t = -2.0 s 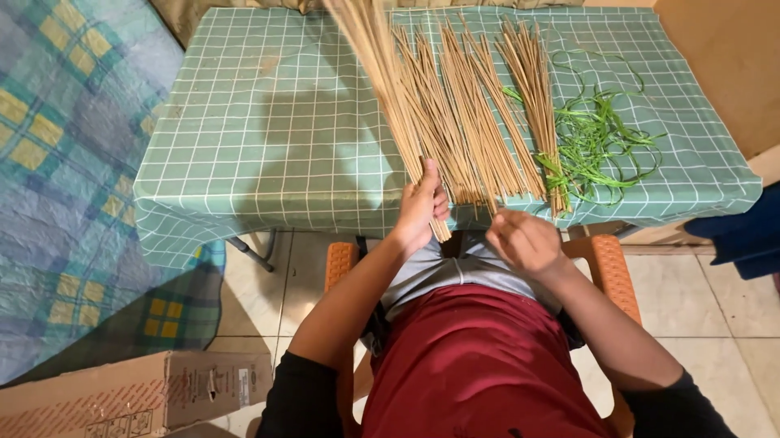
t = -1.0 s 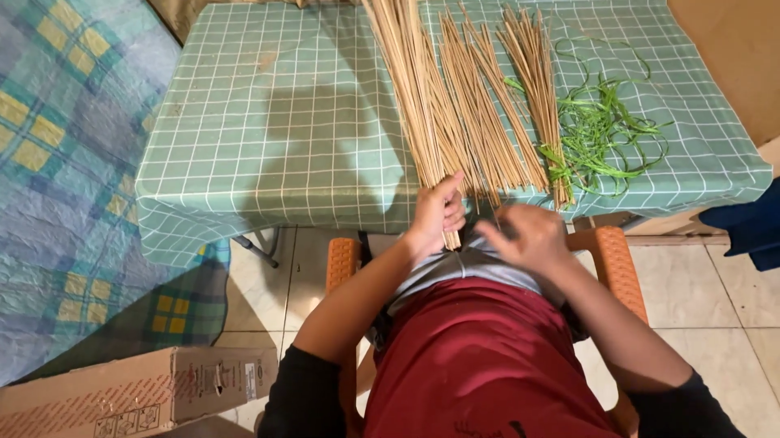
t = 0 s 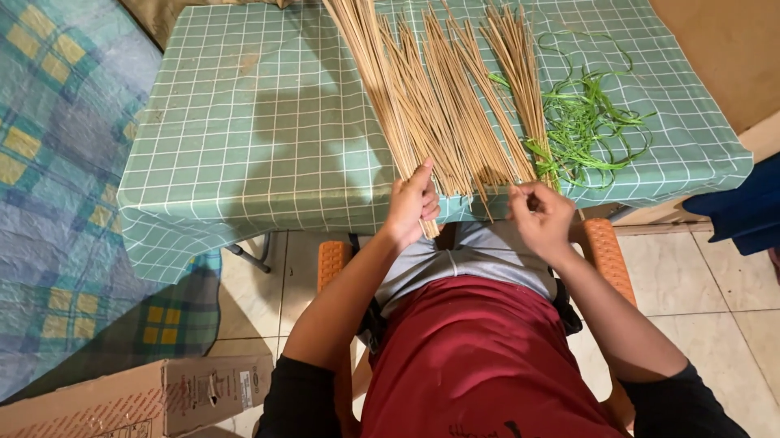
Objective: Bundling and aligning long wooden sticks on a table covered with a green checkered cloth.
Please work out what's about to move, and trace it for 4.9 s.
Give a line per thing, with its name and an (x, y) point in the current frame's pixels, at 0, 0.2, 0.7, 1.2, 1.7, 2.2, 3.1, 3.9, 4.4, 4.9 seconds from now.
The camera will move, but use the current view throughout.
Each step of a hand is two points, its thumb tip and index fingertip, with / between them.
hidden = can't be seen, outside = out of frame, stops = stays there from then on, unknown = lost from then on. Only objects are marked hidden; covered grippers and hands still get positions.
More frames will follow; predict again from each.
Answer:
thin wooden stick: (480, 103) (452, 119) hidden hidden hidden hidden hidden hidden hidden hidden
thin wooden stick: hidden hidden hidden (453, 123) (410, 135) (392, 143) hidden hidden hidden hidden
thin wooden stick: hidden hidden hidden hidden hidden hidden (446, 118) (392, 133) hidden hidden
left hand: (429, 160)/(421, 193) (427, 156)/(452, 177) (438, 153)/(433, 198) (418, 150)/(416, 180) (424, 154)/(447, 180) (412, 148)/(416, 183) (420, 154)/(423, 185) (417, 143)/(419, 178) (441, 161)/(432, 186) (425, 159)/(416, 179)
right hand: (515, 189)/(513, 199) (483, 224)/(483, 233) (455, 252)/(468, 249) (487, 216)/(487, 232) (463, 236)/(462, 255) (450, 263)/(453, 250) (486, 212)/(478, 212) (443, 255)/(436, 258) (444, 246)/(441, 264) (479, 229)/(480, 232)

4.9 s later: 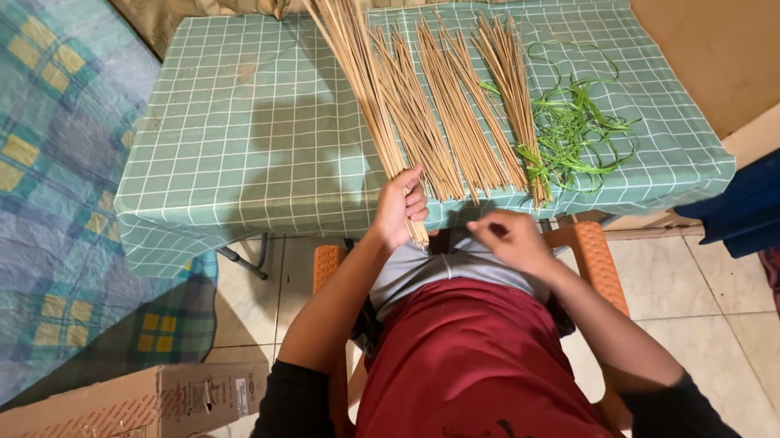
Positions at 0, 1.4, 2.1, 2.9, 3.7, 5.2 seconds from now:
large bundle of long wooden sticks: (375, 116) (390, 113) (387, 121) (398, 120) (413, 123) (430, 126)
thin wooden stick: hidden (470, 112) (412, 133) hidden hidden hidden
left hand: (418, 164)/(409, 184) (430, 173)/(418, 191) (432, 166)/(450, 181) (436, 171)/(427, 197) (453, 179)/(440, 202) (463, 191)/(471, 209)
right hand: (472, 232)/(472, 235) (503, 196)/(495, 200) (476, 229)/(470, 230) (445, 265)/(443, 260) (453, 260)/(462, 262) (439, 239)/(443, 235)

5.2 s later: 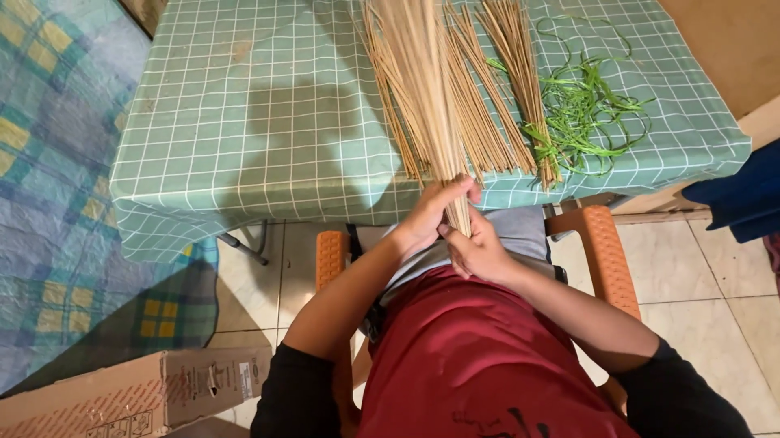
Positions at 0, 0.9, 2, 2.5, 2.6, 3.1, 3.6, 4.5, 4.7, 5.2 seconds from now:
large bundle of long wooden sticks: (434, 107) (440, 99) (403, 94) (412, 99) (419, 97) (417, 103) (420, 95) (392, 71) (389, 75) (398, 83)
thin wooden stick: hidden hidden (489, 89) (416, 122) (421, 119) (427, 124) (430, 104) hidden hidden hidden
left hand: (468, 174)/(475, 193) (447, 155)/(451, 173) (390, 145)/(427, 171) (443, 142)/(433, 173) (444, 143)/(447, 173) (403, 144)/(437, 174) (412, 144)/(440, 176) (396, 137)/(420, 169) (396, 137)/(420, 169) (402, 142)/(425, 174)
right hand: (443, 224)/(446, 220) (459, 223)/(467, 228) (503, 184)/(492, 186) (444, 237)/(435, 245) (442, 237)/(434, 247) (431, 251)/(427, 258) (458, 222)/(459, 218) (527, 173)/(532, 173) (524, 169)/(524, 169) (520, 176)/(521, 178)

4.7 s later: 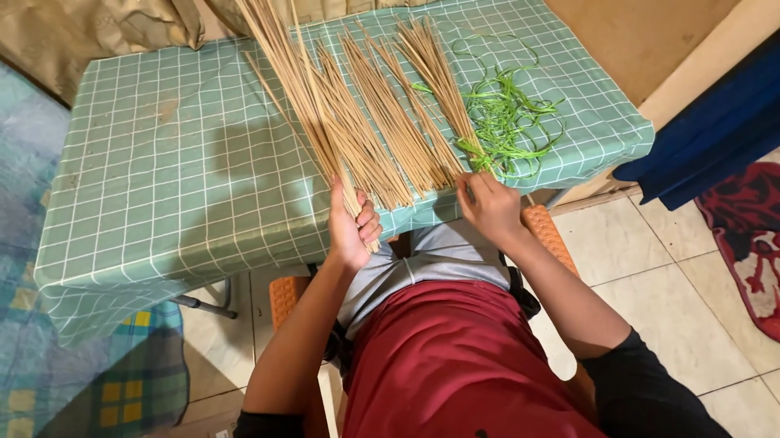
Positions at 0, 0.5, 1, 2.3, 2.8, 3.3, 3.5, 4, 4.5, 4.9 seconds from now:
large bundle of long wooden sticks: (312, 119) (322, 126) (339, 132) (322, 137) (320, 143) (323, 134) (324, 134) (318, 134) (319, 136) (329, 138)
thin wooden stick: hidden (420, 120) (360, 135) hidden hidden hidden hidden hidden hidden hidden
thin wooden stick: hidden hidden hidden hidden hidden hidden hidden hidden (397, 121) (386, 134)
left hand: (331, 176)/(361, 202) (337, 181)/(367, 206) (393, 193)/(392, 212) (380, 188)/(377, 215) (373, 186)/(366, 218) (376, 188)/(373, 213) (377, 188)/(373, 211) (372, 185)/(368, 209) (371, 186)/(368, 209) (379, 185)/(390, 201)
right hand: (461, 184)/(461, 184) (457, 192)/(457, 194) (404, 272)/(407, 273) unknown

